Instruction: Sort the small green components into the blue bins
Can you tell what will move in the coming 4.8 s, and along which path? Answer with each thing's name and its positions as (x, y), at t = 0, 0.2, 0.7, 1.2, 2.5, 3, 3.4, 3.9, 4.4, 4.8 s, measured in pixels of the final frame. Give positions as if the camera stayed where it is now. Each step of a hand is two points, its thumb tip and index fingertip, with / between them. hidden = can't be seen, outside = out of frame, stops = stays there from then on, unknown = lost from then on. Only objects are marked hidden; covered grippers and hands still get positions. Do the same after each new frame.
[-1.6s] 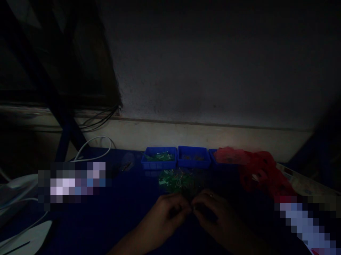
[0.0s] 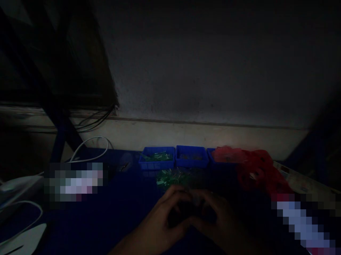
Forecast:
small clear plastic bag: (193, 200) (190, 198) (188, 199) (188, 198) (188, 200) (188, 201) (202, 199) hidden hidden hidden
left hand: (189, 220)/(195, 206) (187, 208)/(188, 206) (189, 207)/(186, 211) (185, 206)/(179, 212) (185, 200)/(190, 200) (184, 197)/(184, 200) (182, 196)/(182, 199) (183, 214)/(191, 214) (182, 214)/(188, 218) (182, 214)/(187, 220)
right hand: (190, 214)/(187, 197) (195, 204)/(189, 202) (194, 206)/(190, 209) (198, 198)/(194, 194) (194, 207)/(189, 206) (196, 205)/(189, 201) (204, 191)/(207, 203) (207, 180)/(204, 178) (209, 181)/(203, 180) (200, 159)/(199, 154)

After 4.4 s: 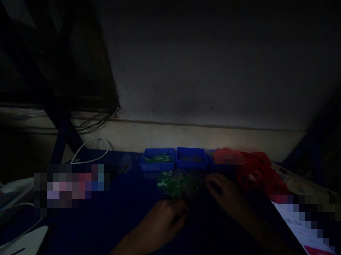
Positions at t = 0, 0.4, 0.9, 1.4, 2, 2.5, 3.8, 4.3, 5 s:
small clear plastic bag: hidden hidden (197, 173) (194, 194) (192, 209) (191, 214) (193, 218) (193, 218) (192, 206)
left hand: (183, 216)/(189, 220) (183, 216)/(188, 222) (183, 216)/(188, 223) (191, 207)/(192, 212) (192, 218)/(197, 225) (193, 222)/(189, 233) (193, 214)/(188, 221) (192, 214)/(188, 220) (186, 196)/(183, 225)
right hand: (209, 183)/(203, 182) (201, 161)/(199, 156) (197, 170)/(195, 166) (200, 186)/(200, 190) (195, 208)/(196, 218) (195, 219)/(195, 223) (196, 211)/(200, 222) (195, 214)/(197, 219) (198, 207)/(199, 211)

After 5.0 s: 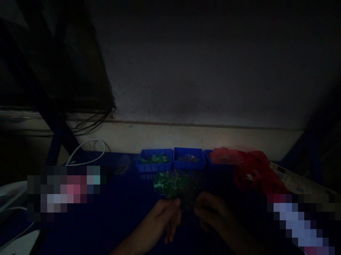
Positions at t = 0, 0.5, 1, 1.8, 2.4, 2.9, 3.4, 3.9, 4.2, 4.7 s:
small clear plastic bag: (188, 208) (186, 218) (186, 207) (183, 207) (186, 209) (187, 206) (186, 208) (193, 183) hidden hidden
left hand: (181, 198)/(179, 227) (184, 212)/(183, 219) (185, 208)/(182, 210) (184, 201)/(180, 209) (185, 208)/(182, 219) (184, 203)/(191, 205) (183, 207)/(188, 205) (184, 225)/(194, 225) (183, 228)/(194, 231) (183, 230)/(194, 238)
right hand: (194, 208)/(195, 212) (198, 215)/(188, 211) (202, 214)/(191, 207) (196, 218)/(188, 209) (193, 209)/(190, 207) (196, 207)/(188, 201) (197, 207)/(187, 207) (203, 186)/(195, 174) (205, 186)/(198, 177) (197, 211)/(188, 208)

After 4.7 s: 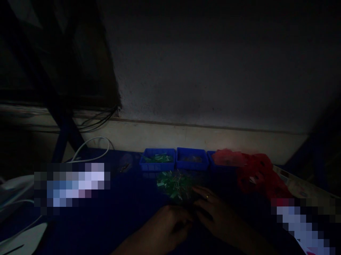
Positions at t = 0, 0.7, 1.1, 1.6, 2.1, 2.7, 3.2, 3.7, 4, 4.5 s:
small clear plastic bag: hidden hidden (193, 203) (190, 204) (190, 217) (192, 216) (191, 219) (192, 216) (193, 218) (194, 212)
left hand: (186, 229)/(197, 237) (183, 229)/(193, 240) (194, 221)/(199, 227) (190, 207)/(187, 216) (191, 214)/(190, 222) (187, 222)/(190, 227) (186, 230)/(188, 231) (183, 232)/(189, 237) (182, 232)/(188, 235) (193, 213)/(188, 225)
right hand: (200, 211)/(191, 207) (207, 193)/(200, 191) (199, 206)/(202, 207) (199, 222)/(198, 224) (193, 223)/(192, 223) (196, 216)/(196, 223) (193, 221)/(194, 225) (193, 224)/(194, 226) (195, 226)/(196, 228) (195, 213)/(199, 218)

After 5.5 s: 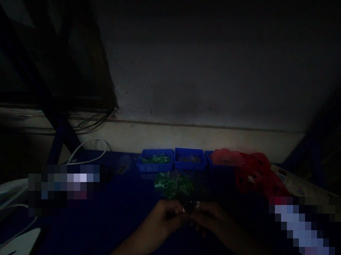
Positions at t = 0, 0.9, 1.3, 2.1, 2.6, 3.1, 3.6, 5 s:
small clear plastic bag: (191, 208) (188, 205) (188, 214) (190, 217) (190, 214) (189, 210) (188, 207) (189, 207)
left hand: (190, 214)/(188, 227) (186, 204)/(183, 216) (189, 212)/(186, 224) (191, 215)/(191, 226) (187, 211)/(188, 218) (187, 208)/(192, 211) (183, 197)/(189, 216) (183, 211)/(188, 209)
right hand: (191, 213)/(190, 222) (197, 200)/(190, 203) (191, 215)/(192, 222) (191, 212)/(195, 222) (191, 210)/(194, 221) (192, 211)/(190, 217) (195, 206)/(189, 206) (201, 208)/(192, 213)

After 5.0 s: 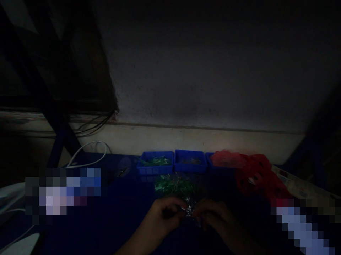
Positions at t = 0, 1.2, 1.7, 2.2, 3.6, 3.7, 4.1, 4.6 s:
small clear plastic bag: hidden hidden hidden hidden (198, 202) (194, 211) (192, 224) (190, 223)
left hand: (183, 214)/(189, 212) (180, 197)/(187, 204) (185, 207)/(182, 188) (182, 202)/(185, 201) (187, 218)/(192, 218) (190, 217)/(191, 215) (185, 226)/(190, 232) (189, 228)/(188, 235)
right hand: (202, 211)/(193, 216) (198, 208)/(191, 208) (202, 213)/(192, 209) (205, 209)/(194, 207) (201, 198)/(198, 204) (197, 209)/(196, 215) (194, 222)/(193, 224) (193, 226)/(191, 231)

